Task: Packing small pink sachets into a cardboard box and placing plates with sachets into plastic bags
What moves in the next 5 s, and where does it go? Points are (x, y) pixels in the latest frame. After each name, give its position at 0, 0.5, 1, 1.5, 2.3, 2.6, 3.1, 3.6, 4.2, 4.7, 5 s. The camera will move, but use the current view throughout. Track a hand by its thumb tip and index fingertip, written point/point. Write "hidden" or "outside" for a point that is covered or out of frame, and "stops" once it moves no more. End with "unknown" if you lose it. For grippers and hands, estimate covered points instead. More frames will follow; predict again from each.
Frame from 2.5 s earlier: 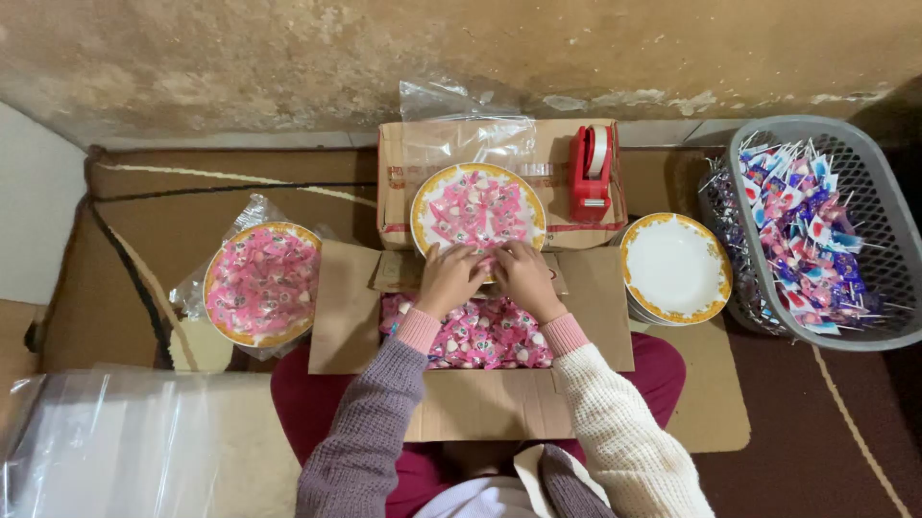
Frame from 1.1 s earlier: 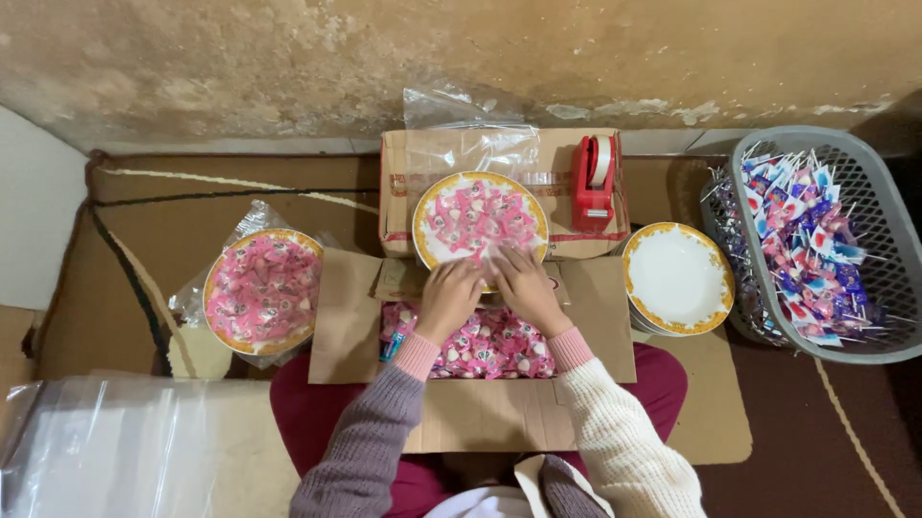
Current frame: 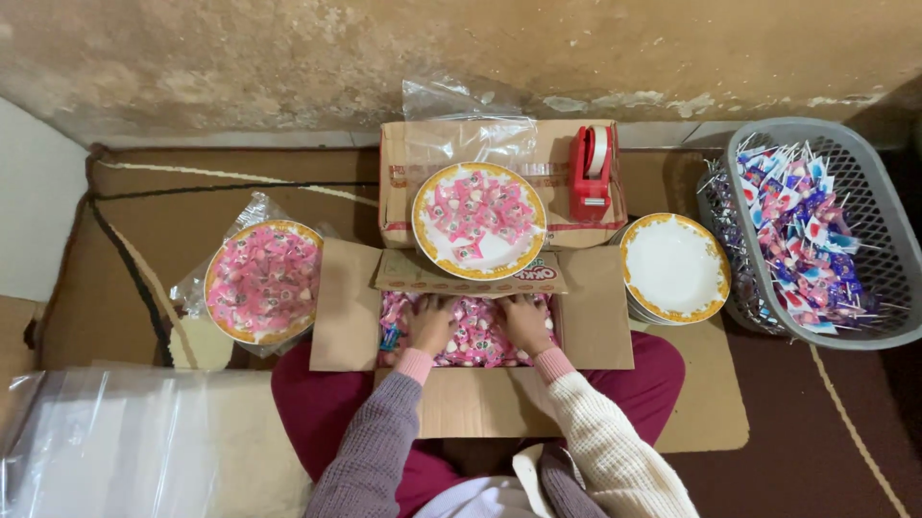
small pink sachet: hidden (427, 310) (416, 323) (421, 335) (443, 302) (456, 281) (451, 245) hidden hidden hidden hidden
small pink sachet: hidden (515, 308) (521, 319) (526, 314) (464, 302) (489, 284) (496, 256) hidden hidden hidden hidden
left hand: (457, 323)/(458, 300) (436, 334)/(429, 306) (430, 323)/(423, 308) (427, 341)/(421, 329) (446, 303)/(442, 297) (464, 281)/(463, 271) (464, 255)/(463, 249) (480, 263)/(476, 252) (477, 261)/(465, 240) (424, 345)/(419, 322) (418, 361)/(416, 336)
right hand: (494, 317)/(495, 300) (517, 320)/(513, 312) (521, 320)/(519, 314) (529, 309)/(531, 305) (473, 303)/(469, 289) (487, 293)/(490, 283) (504, 261)/(505, 255) (485, 263)/(488, 248) (482, 267)/(486, 248) (548, 330)/(547, 314) (532, 356)/(530, 329)

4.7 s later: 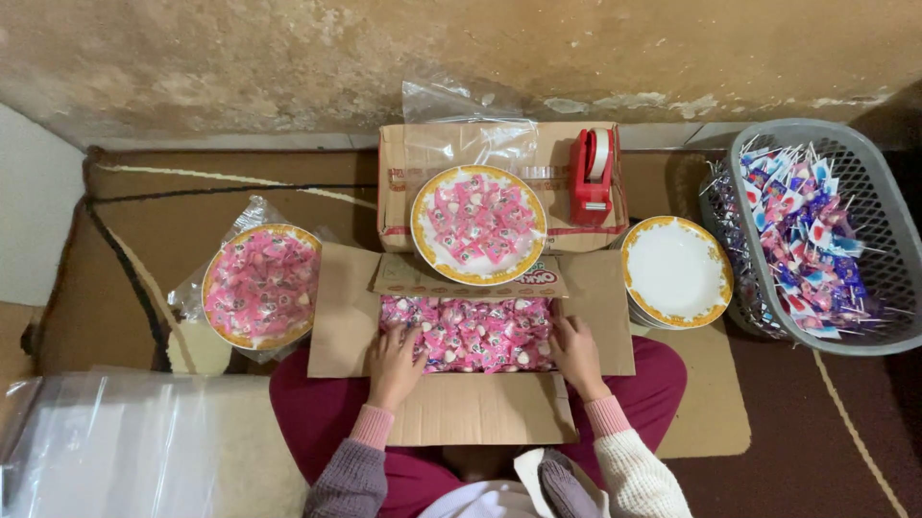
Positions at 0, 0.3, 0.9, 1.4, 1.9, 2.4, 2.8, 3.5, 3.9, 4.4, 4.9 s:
small pink sachet: hidden hidden (410, 347) (389, 333) (402, 325) (432, 295) (469, 246) hidden hidden hidden hidden
small pink sachet: hidden hidden (537, 354) (540, 355) (553, 341) (543, 278) (502, 261) hidden hidden hidden hidden
left hand: (425, 353)/(420, 330) (418, 368)/(416, 344) (409, 360)/(415, 340) (389, 341)/(388, 326) (400, 335)/(392, 319) (425, 307)/(422, 283) (465, 261)/(482, 250) (485, 275)/(479, 256) (478, 275)/(473, 258) (473, 274)/(463, 251) (464, 303)/(470, 290)
right hand: (550, 338)/(549, 322) (534, 364)/(532, 337) (536, 361)/(535, 342) (540, 360)/(533, 347) (556, 345)/(548, 333) (538, 277)/(537, 269) (500, 271)/(500, 267) (483, 275)/(488, 257) (489, 270)/(492, 254) (500, 286)/(499, 271) (540, 318)/(538, 310)

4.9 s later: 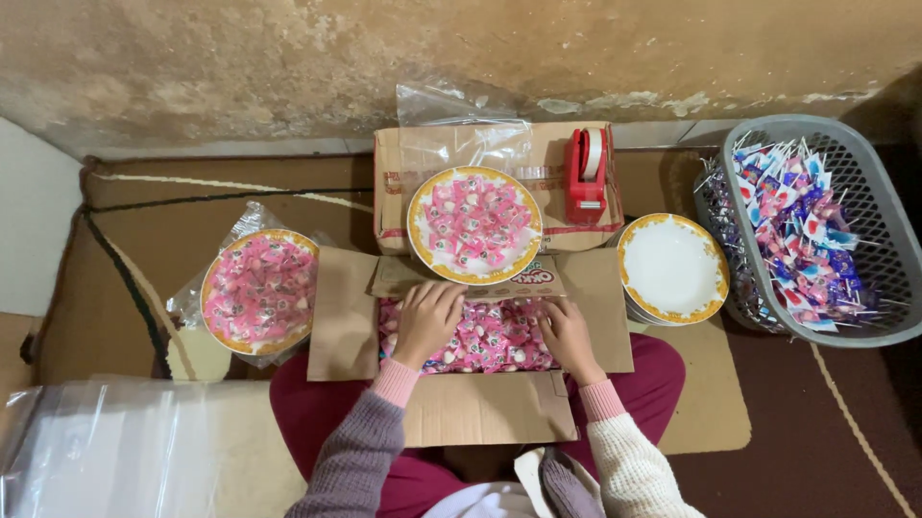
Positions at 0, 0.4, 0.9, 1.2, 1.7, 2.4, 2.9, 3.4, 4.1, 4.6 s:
small pink sachet: hidden hidden hidden hidden hidden (404, 354) (390, 349) (391, 342) (440, 288) (458, 238)
small pink sachet: hidden hidden hidden hidden (530, 344) (545, 326) (542, 328) (541, 332) (542, 330) (543, 324)
left hand: (461, 301)/(467, 289) (431, 363)/(426, 335) (428, 369)/(425, 340) (427, 367)/(424, 343) (422, 366)/(420, 345) (407, 355)/(409, 350) (386, 349)/(389, 340) (386, 341)/(389, 334) (432, 298)/(433, 290) (461, 257)/(471, 247)
right hand: (537, 315)/(535, 307) (529, 356)/(529, 321) (522, 363)/(521, 335) (527, 360)/(522, 337) (532, 356)/(526, 337) (544, 337)/(546, 315) stops

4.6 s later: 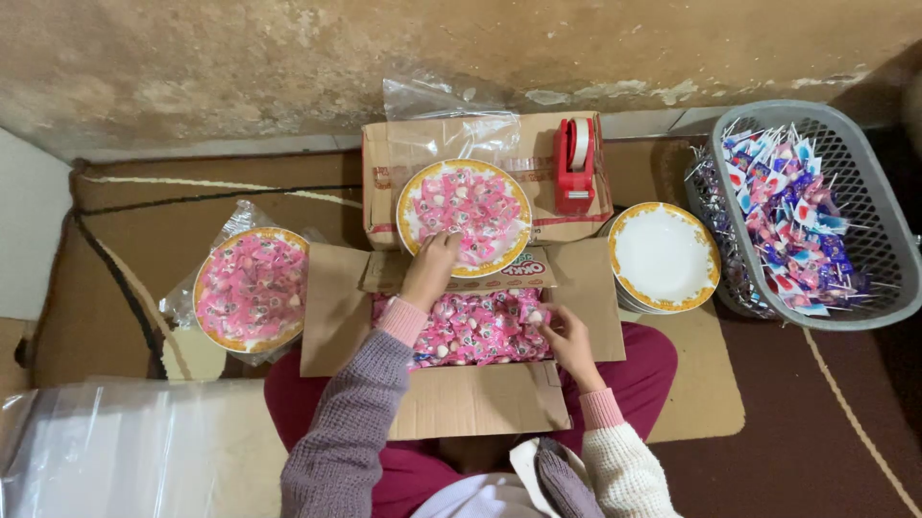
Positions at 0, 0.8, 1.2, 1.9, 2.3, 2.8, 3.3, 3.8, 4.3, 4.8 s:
small pink sachet: (449, 233) (425, 234) (427, 231) hidden hidden hidden hidden hidden hidden hidden
small pink sachet: (536, 317) (518, 266) (502, 242) hidden hidden hidden hidden hidden hidden hidden
left hand: (452, 252)/(463, 241) (421, 233)/(423, 220) (434, 250)/(441, 242) (453, 256)/(450, 242) (471, 268)/(469, 253) (424, 337)/(425, 323) (456, 323)/(448, 297) (442, 332)/(446, 317) (423, 341)/(432, 333) (426, 347)/(423, 322)
right hand: (531, 326)/(537, 308) (511, 276)/(522, 259) (502, 254)/(499, 238) (489, 263)/(492, 252) (479, 264)/(482, 255) (530, 310)/(532, 304) (493, 311)/(507, 304) (503, 325)/(504, 311) (506, 340)/(502, 329) (520, 340)/(516, 330)

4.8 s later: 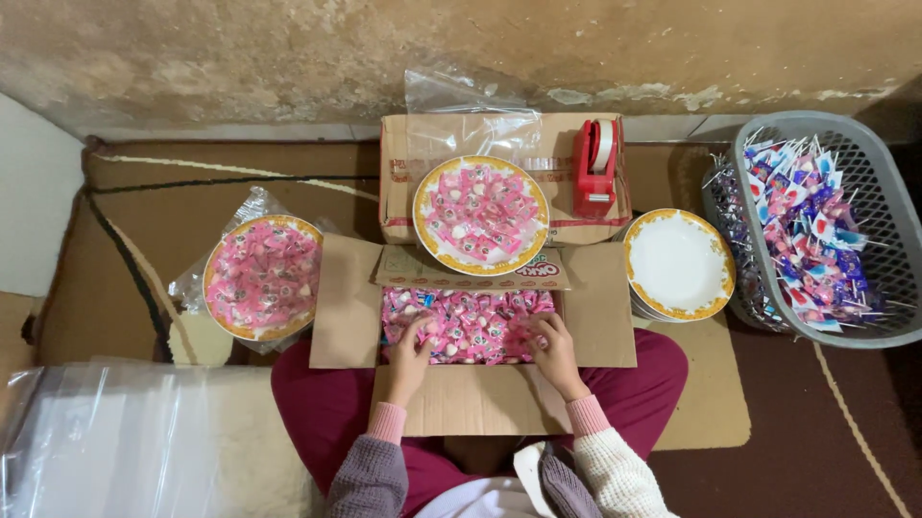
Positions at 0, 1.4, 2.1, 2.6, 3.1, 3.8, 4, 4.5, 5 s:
small pink sachet: (429, 328) (456, 247) hidden hidden hidden hidden hidden hidden hidden
small pink sachet: (524, 329) (475, 262) hidden hidden hidden hidden hidden hidden hidden
left hand: (434, 343)/(433, 318) (467, 250)/(451, 236) (479, 250)/(480, 228) (475, 248)/(478, 231) (478, 252)/(476, 232) (442, 369)/(429, 333) (438, 366)/(437, 337) (440, 364)/(434, 345) (424, 352)/(423, 344)
right hand: (529, 341)/(526, 331) (475, 276)/(470, 253) (479, 262)/(481, 240) (491, 249)/(492, 234) (479, 251)/(484, 231) (523, 360)/(529, 323) (522, 358)/(525, 335) (524, 361)/(518, 344) (538, 350)/(533, 331)

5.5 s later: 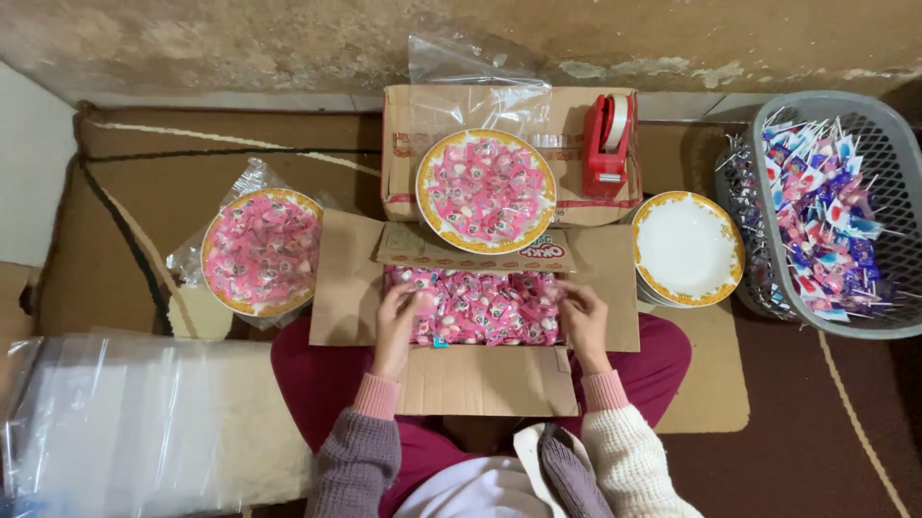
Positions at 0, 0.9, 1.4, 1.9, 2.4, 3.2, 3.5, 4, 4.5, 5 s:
small pink sachet: (424, 301) (467, 209) hidden hidden hidden hidden hidden hidden hidden hidden
small pink sachet: (552, 294) (504, 222) hidden hidden hidden hidden hidden hidden hidden hidden
left hand: (424, 296)/(418, 285) (482, 225)/(488, 224) (487, 229)/(478, 213) (487, 241)/(484, 225) (433, 307)/(429, 290) (475, 300)/(470, 282) (435, 271)/(423, 248) (444, 277)/(435, 266) (436, 311)/(438, 303) (425, 313)/(420, 304)
right hand: (556, 303)/(553, 284) (506, 241)/(506, 230) (489, 231)/(493, 209) (502, 243)/(500, 223) (549, 300)/(551, 288) (498, 295)/(508, 284) (524, 265)/(537, 259) (487, 280)/(500, 274) (522, 316)/(514, 307) (517, 317)/(517, 306)

